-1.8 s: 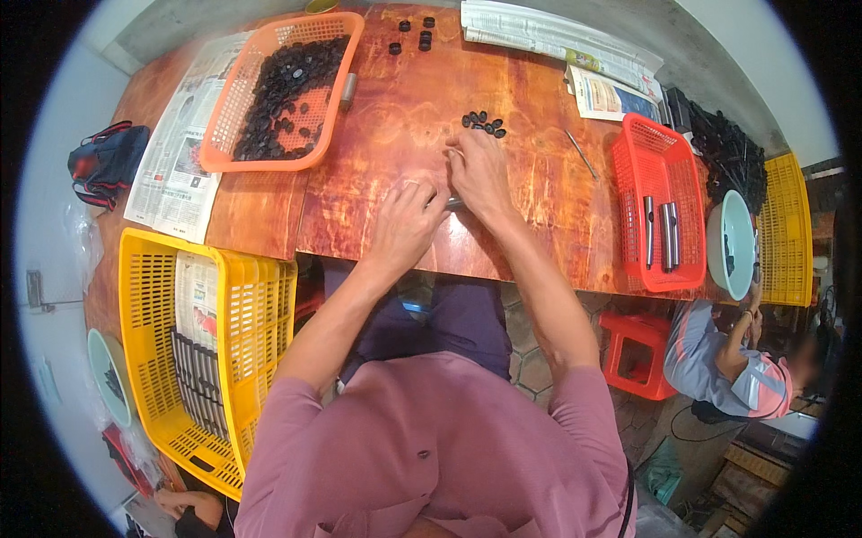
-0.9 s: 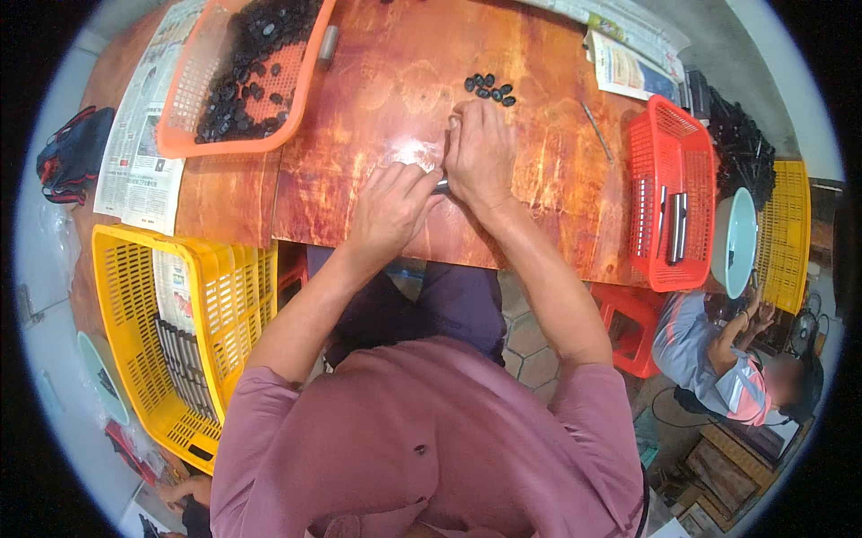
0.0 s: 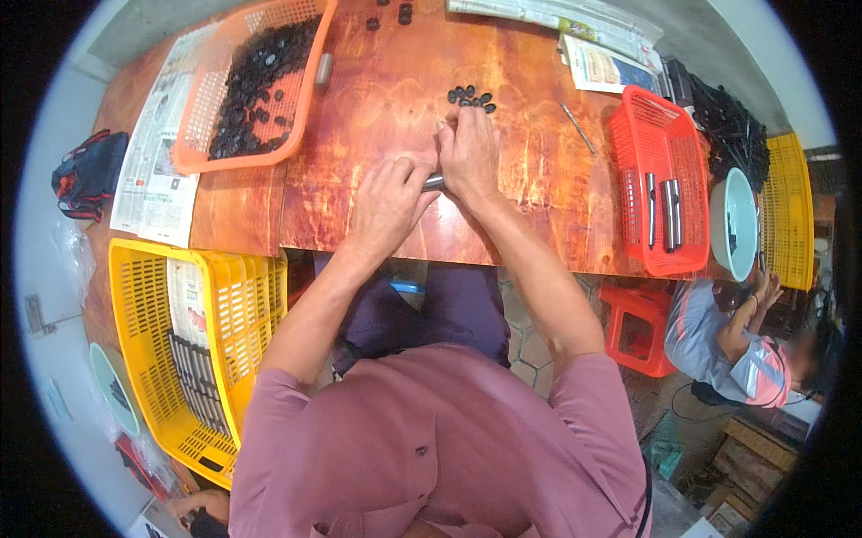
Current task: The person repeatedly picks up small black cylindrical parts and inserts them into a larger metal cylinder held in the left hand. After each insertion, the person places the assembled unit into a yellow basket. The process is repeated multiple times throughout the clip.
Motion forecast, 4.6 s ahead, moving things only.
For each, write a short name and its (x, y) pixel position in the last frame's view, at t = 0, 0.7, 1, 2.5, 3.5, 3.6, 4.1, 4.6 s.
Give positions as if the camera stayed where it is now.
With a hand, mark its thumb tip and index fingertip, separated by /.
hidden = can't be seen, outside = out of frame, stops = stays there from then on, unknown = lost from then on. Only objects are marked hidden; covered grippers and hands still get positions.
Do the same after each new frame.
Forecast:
metal tube with side hole: (418, 184) (403, 198) (399, 198) (391, 149) (392, 170) (395, 170) (399, 172) (402, 173)
small black oval cap: hidden hidden hidden hidden (437, 128) (438, 129) (438, 149) (442, 154)
left hand: (435, 192)/(428, 167) (398, 161)/(420, 180) (390, 159)/(417, 180) (398, 136)/(404, 141) (398, 163)/(397, 140) (400, 165)/(400, 140) stops
right hand: (442, 125)/(453, 119) (460, 117)/(459, 127) (459, 118)/(461, 131) (466, 124)/(466, 114) (439, 135)/(444, 112) (439, 131)/(439, 119) (444, 143)/(443, 139) (446, 158)/(448, 144)

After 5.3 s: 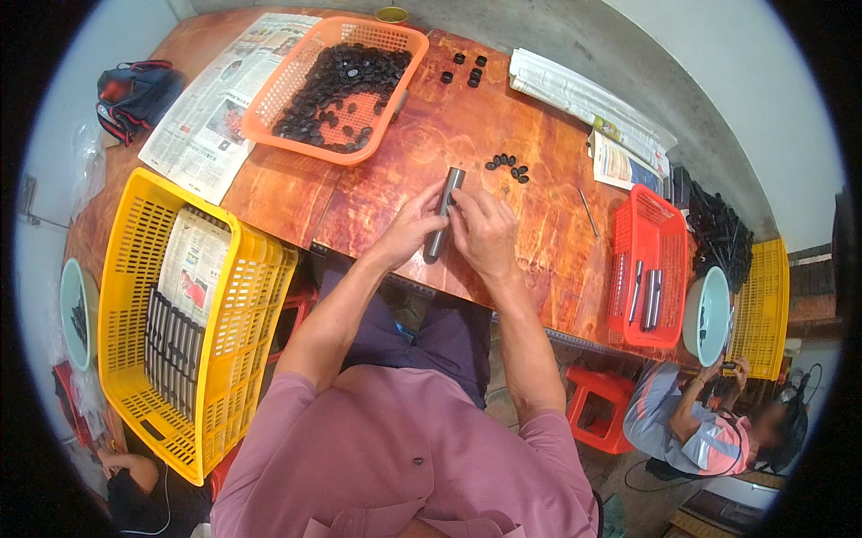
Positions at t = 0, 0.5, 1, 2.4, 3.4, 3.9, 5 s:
metal tube with side hole: (443, 214) (441, 216) (444, 258) (455, 228) (452, 233) (452, 246) (452, 216)
left hand: (446, 220)/(454, 179) (444, 215)/(453, 183) (460, 228)/(464, 248) (461, 238)/(465, 215) (460, 243)/(464, 222) (457, 255)/(462, 230) (460, 225)/(459, 205)
right hand: (455, 209)/(458, 195) (458, 212)/(456, 193) (468, 217)/(467, 212) (489, 228)/(485, 218) (480, 187)/(487, 191) (481, 196)/(488, 200) (515, 186)/(509, 198)

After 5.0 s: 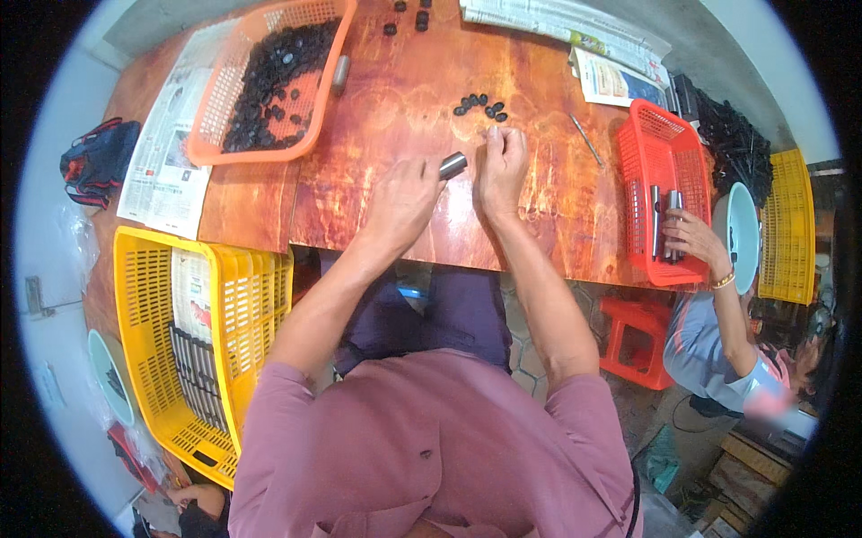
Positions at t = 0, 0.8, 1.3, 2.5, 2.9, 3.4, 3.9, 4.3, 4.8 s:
metal tube with side hole: (431, 178) (398, 183) (396, 181) (391, 188) (399, 185) (408, 186) (408, 186) (431, 200) (435, 217)
small black oval cap: hidden hidden hidden (442, 157) (443, 159) (455, 170) (453, 171) (436, 180) hidden
left hand: (442, 185)/(435, 164) (391, 159)/(405, 160) (382, 156)/(403, 159) (380, 166)/(397, 163) (387, 165)/(402, 159) (399, 165)/(416, 157) (398, 168)/(415, 156) (425, 179)/(435, 162) (435, 188)/(456, 195)
right hand: (493, 128)/(490, 142) (437, 161)/(439, 158) (455, 141)/(455, 140) (450, 164)/(458, 153) (448, 164)/(451, 153) (455, 170)/(452, 158) (457, 175)/(458, 162) (443, 187)/(441, 170) (465, 186)/(462, 171)

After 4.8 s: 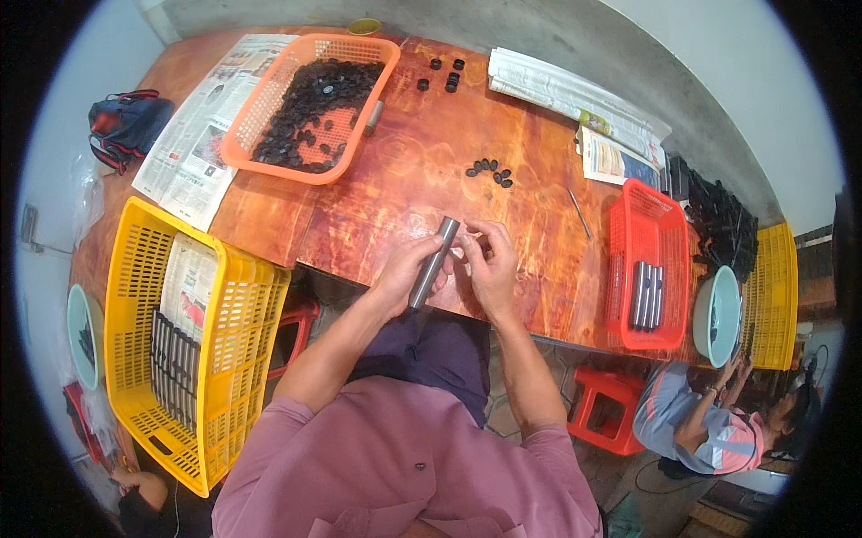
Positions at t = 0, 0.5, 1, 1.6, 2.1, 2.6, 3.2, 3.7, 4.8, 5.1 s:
metal tube with side hole: (434, 262) (441, 268) (448, 237) (447, 229) (446, 233) (442, 236) (432, 237) (435, 245) (410, 246) (346, 286)
left hand: (438, 236)/(455, 246) (458, 248)/(463, 262) (456, 245)/(457, 227) (447, 240)/(452, 216) (445, 244)/(450, 222) (446, 247)/(447, 225) (443, 249)/(443, 225) (440, 260)/(441, 234) (415, 242)/(426, 250) (352, 277)/(359, 289)
right hand: (465, 239)/(464, 225) (468, 234)/(468, 223) (479, 221)/(476, 206) (478, 228)/(473, 216) (475, 235)/(476, 223) (474, 235)/(477, 226) (457, 189)/(469, 186) (460, 196)/(470, 197) (492, 175)/(485, 187) (498, 171)/(491, 180)

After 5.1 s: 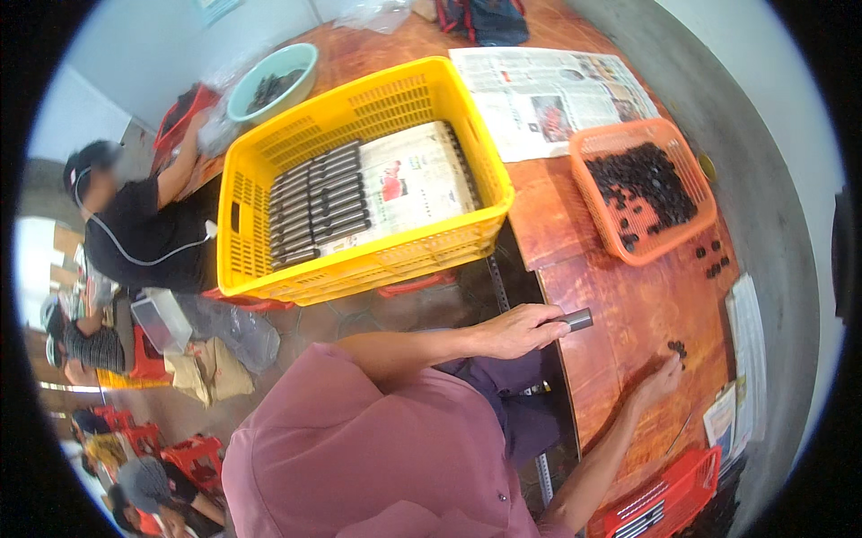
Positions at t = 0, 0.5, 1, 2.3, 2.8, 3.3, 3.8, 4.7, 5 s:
metal tube with side hole: (552, 325) (422, 191) (359, 204) (344, 241) (345, 240) (345, 240) hidden hidden hidden
left hand: (566, 327)/(552, 335) (437, 221)/(430, 185) (375, 212)/(367, 198) (333, 243)/(328, 237) (334, 229)/(327, 225) (449, 271)/(448, 260) (567, 330)/(581, 312) (583, 296)/(593, 279) (584, 296)/(593, 279)
right hand: (675, 355)/(663, 354) (679, 353)/(665, 362) (678, 356)/(678, 355) (674, 348)/(674, 355) (669, 347)/(668, 356) (659, 344)/(659, 353) (632, 357)/(634, 357) (634, 504)/(638, 504) (637, 502)/(643, 501)

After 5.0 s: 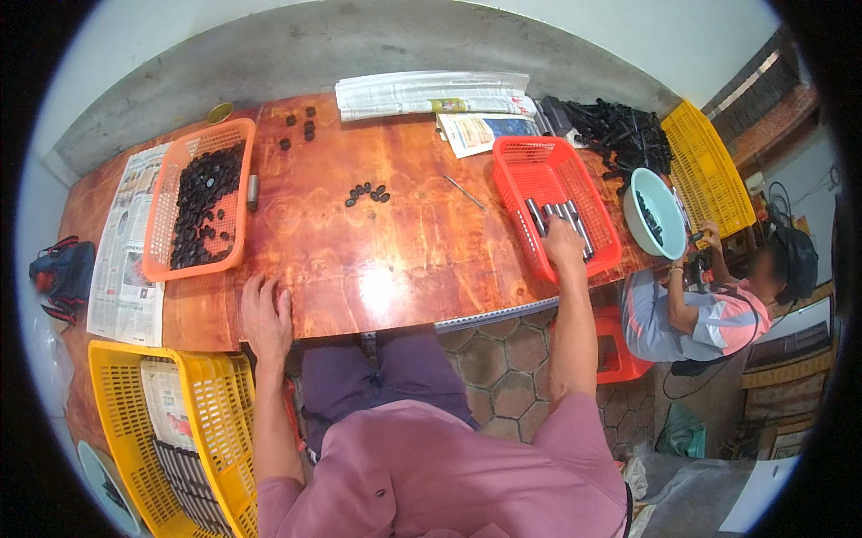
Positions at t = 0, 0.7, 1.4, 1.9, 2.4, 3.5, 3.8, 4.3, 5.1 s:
metal tube with side hole: (536, 218) (366, 266) (326, 277) (327, 277) (326, 279) (328, 282) (326, 286) (337, 289) (343, 287)
small black oval cap: (385, 198) (385, 198) (393, 196) (383, 223) (382, 229) hidden hidden hidden hidden
left hand: (283, 293)/(270, 280) (373, 270)/(365, 246) (350, 268)/(350, 253) (353, 269)/(350, 250) (350, 268)/(348, 248) (350, 269)/(348, 244) (339, 261)/(349, 249) (342, 252)/(363, 264) (348, 253)/(367, 263)
right hand: (547, 232)/(550, 222) (391, 283)/(393, 258) (390, 196)/(397, 191) (383, 210)/(387, 211) (384, 232)/(386, 218) (355, 263)/(348, 250) (354, 269)/(344, 251) (379, 253)/(376, 244) (376, 255)/(374, 249)

